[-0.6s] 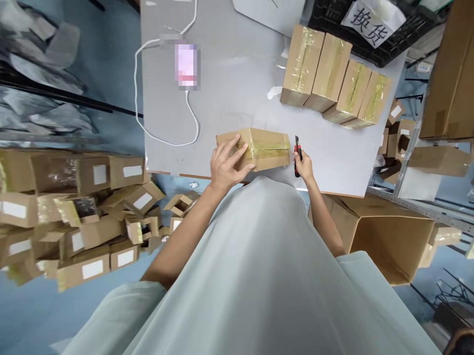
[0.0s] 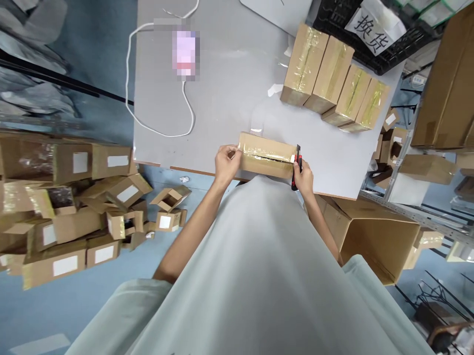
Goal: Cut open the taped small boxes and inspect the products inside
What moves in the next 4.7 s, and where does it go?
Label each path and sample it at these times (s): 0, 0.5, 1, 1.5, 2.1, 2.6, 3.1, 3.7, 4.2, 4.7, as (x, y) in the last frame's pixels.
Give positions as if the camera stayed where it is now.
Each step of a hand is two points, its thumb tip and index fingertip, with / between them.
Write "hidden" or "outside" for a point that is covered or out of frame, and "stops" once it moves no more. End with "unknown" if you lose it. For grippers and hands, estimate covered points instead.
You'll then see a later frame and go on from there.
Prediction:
small taped cardboard box: (267, 157) (270, 156) (269, 159) (267, 164) (269, 160) (270, 160) (275, 160) (278, 162) stops
red and black utility knife: (296, 167) (305, 163) hidden hidden (320, 164) stops
crinkled clear plastic padding: hidden hidden hidden (268, 158) (268, 158) (268, 158) (273, 152) (274, 148) (270, 146) (272, 140)
left hand: (238, 150)/(239, 152) (243, 149)/(236, 154) (244, 154)/(240, 150) (241, 175)/(248, 166) (248, 175)/(261, 163) (246, 172)/(245, 164) (272, 168)/(276, 160) (268, 168)/(274, 154) (267, 165)/(277, 152) (269, 169)/(281, 153)
right hand: (296, 161)/(293, 159) (306, 158)/(301, 157) (306, 154)/(307, 145) (287, 148)/(284, 143) (276, 153)/(274, 154) (277, 171)/(276, 173) (293, 176)/(289, 176) (292, 172)/(287, 167) (281, 153)/(277, 155) (277, 138)/(281, 149)

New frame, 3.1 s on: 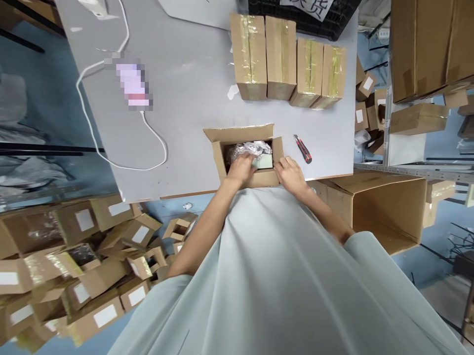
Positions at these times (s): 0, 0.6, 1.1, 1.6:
crinkled clear plastic padding: (249, 151) (251, 148) (244, 146) (241, 140)
right hand: (276, 169)/(273, 170) (274, 166)/(268, 162) (258, 150)/(255, 153) (245, 136)/(254, 145)

